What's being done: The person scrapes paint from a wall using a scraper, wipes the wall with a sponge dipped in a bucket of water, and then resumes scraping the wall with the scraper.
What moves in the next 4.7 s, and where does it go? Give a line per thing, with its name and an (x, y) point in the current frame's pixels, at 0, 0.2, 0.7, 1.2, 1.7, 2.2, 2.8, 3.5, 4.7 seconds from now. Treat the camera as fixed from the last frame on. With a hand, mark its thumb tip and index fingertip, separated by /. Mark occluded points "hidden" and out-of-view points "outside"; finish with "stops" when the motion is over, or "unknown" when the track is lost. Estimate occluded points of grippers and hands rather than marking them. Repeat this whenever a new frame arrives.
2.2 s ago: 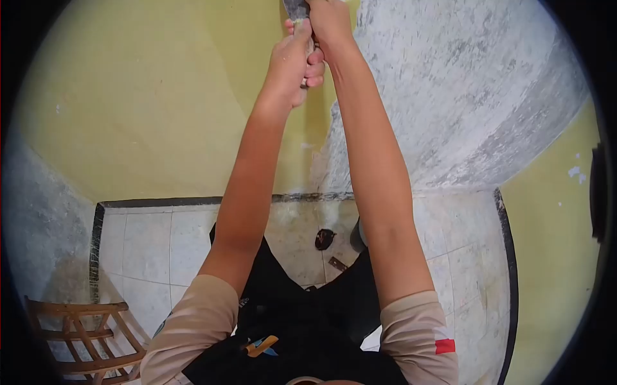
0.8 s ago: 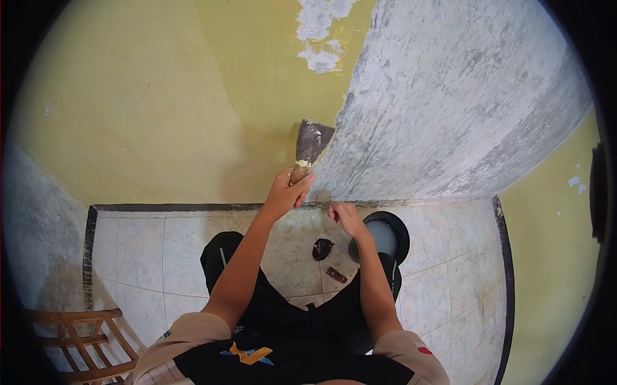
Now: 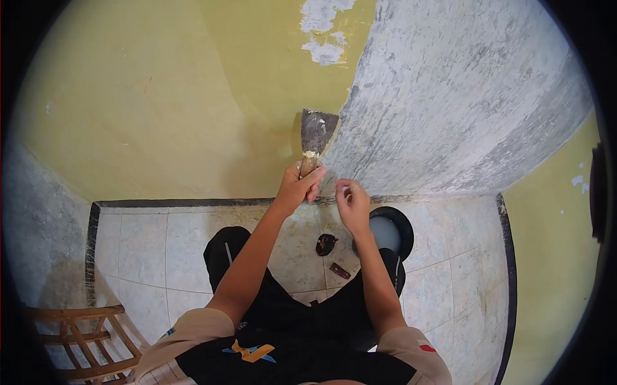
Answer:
metal paint scraper with wooden handle: (311, 153) (308, 147) (306, 150) (307, 142) (316, 104) (335, 112) (331, 102) (327, 100) (325, 92)
left hand: (322, 169)/(317, 177) (315, 158)/(317, 170) (310, 151)/(290, 159) (286, 136)/(315, 162) (298, 100)/(325, 125) (314, 100)/(315, 106) (328, 71)/(341, 103) (329, 57)/(333, 73) (331, 50)/(331, 68)
right hand: (337, 191)/(338, 187) (338, 161)/(337, 159) (344, 164)/(335, 168) (328, 183)/(321, 176) (308, 119)/(306, 124) (336, 120)/(326, 121) (333, 107)/(319, 127) (330, 103)/(315, 122) (328, 95)/(318, 118)

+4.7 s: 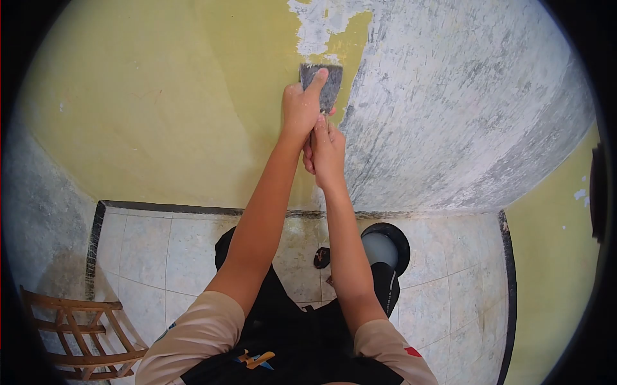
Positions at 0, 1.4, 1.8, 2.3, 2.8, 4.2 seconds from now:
metal paint scraper with wooden handle: (319, 112) (334, 90) (330, 113) (339, 104) (349, 76) (347, 104)
left hand: (326, 72)/(326, 89) (341, 48)/(340, 75) (336, 70)/(329, 90) (347, 58)/(339, 84) (357, 34)/(355, 54) (354, 60)/(346, 84)
right hand: (321, 115)/(312, 137) (337, 94)/(323, 117) (336, 110)/(321, 130) (344, 104)/(329, 123) (357, 75)/(340, 98) (353, 103)/(339, 126)

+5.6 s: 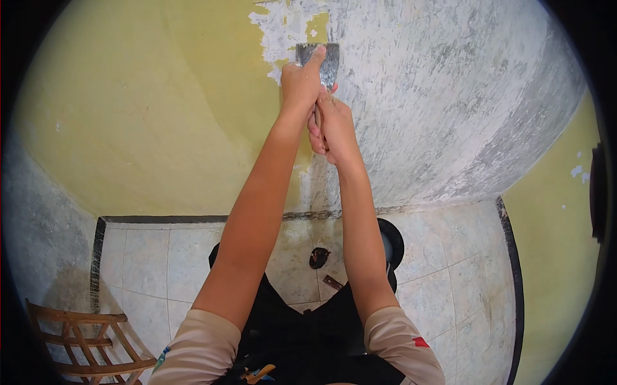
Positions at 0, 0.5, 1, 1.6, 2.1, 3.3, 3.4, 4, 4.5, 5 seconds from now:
metal paint scraper with wooden handle: (319, 94) (319, 97) (322, 78) (321, 95) (325, 91) (321, 56) (321, 80) (320, 61) (319, 101) (323, 215)
left hand: (323, 50)/(322, 66) (323, 53)/(321, 76) (323, 32)/(320, 58) (322, 49)/(322, 77) (325, 47)/(330, 65) (324, 16)/(315, 34) (324, 37)/(319, 61) (325, 24)/(313, 45) (324, 61)/(316, 84) (323, 221)/(320, 222)
right hand: (323, 87)/(312, 112) (322, 93)/(310, 117) (326, 69)/(314, 96) (325, 91)/(314, 116) (328, 85)/(322, 112) (326, 48)/(313, 80) (325, 72)/(314, 102) (324, 58)/(310, 86) (324, 96)/(310, 121) (323, 216)/(322, 232)

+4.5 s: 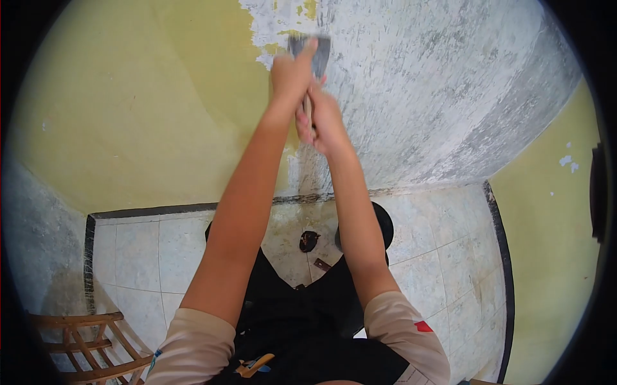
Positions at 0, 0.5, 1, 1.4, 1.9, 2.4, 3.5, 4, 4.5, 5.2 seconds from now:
metal paint scraper with wooden handle: (308, 85) (312, 198) (314, 195) (341, 143) (355, 66) (354, 60) (352, 100) (316, 195) (299, 157) (298, 105)
left hand: (313, 45)/(304, 68) (312, 204)/(310, 205) (307, 245)/(303, 237) (306, 238)/(301, 229) (302, 241)/(300, 229) (301, 241)/(298, 229) (311, 240)/(307, 231) (301, 235)/(294, 229) (287, 146)/(297, 154) (302, 71)/(307, 85)
right hand: (314, 79)/(300, 104) (312, 199)/(312, 215) (310, 200)/(317, 207) (338, 148)/(344, 153) (353, 70)/(368, 63) (352, 65)/(364, 56) (351, 103)/(351, 116) (328, 203)/(318, 210) (300, 160)/(295, 169) (300, 107)/(289, 123)

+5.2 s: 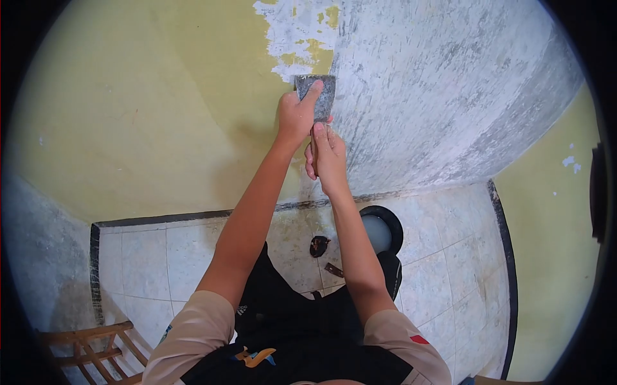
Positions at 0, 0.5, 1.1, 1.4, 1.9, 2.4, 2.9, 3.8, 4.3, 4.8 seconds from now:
metal paint scraper with wooden handle: (317, 119) (319, 109) (319, 120) (317, 120) (318, 118) (320, 116) (323, 92) (324, 114) (325, 86) (320, 113)
left hand: (321, 84)/(325, 97) (321, 73)/(322, 88) (321, 83)/(322, 98) (320, 82)/(321, 101) (321, 77)/(324, 97) (323, 74)/(325, 96) (329, 49)/(317, 70) (323, 73)/(325, 91) (329, 43)/(324, 63) (325, 71)/(312, 86)
right hand: (320, 123)/(308, 139) (325, 113)/(313, 132) (320, 125)/(307, 138) (319, 125)/(307, 138) (322, 122)/(311, 135) (325, 117)/(314, 132) (329, 96)/(316, 111) (329, 117)/(319, 136) (331, 89)/(320, 106) (328, 115)/(318, 133)

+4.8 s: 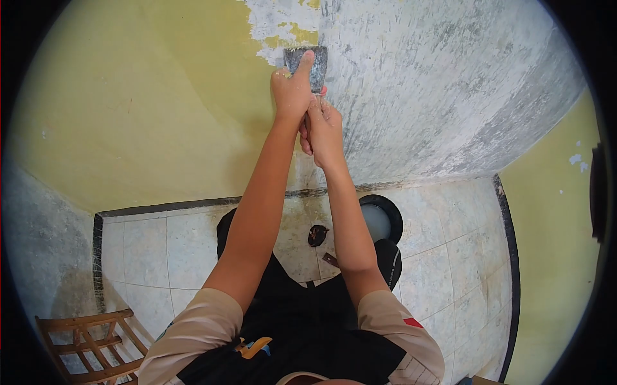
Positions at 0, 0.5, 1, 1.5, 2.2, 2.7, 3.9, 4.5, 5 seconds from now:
metal paint scraper with wooden handle: (308, 94) (312, 88) (312, 51) (309, 98) (303, 57) (309, 166) (305, 214) (309, 199) (309, 199)
left hand: (311, 52)/(301, 69) (312, 43)/(303, 59) (314, 6)/(315, 27) (311, 51)/(311, 76) (303, 13)/(307, 31) (310, 146)/(309, 150) (312, 210)/(290, 199) (297, 193)/(292, 190) (295, 205)/(299, 198)
right hand: (314, 96)/(304, 115) (316, 88)/(310, 109) (316, 49)/(307, 73) (312, 97)/(303, 115) (306, 59)/(296, 76) (313, 173)/(308, 189) (310, 213)/(315, 219) (311, 204)/(308, 209) (313, 205)/(308, 209)

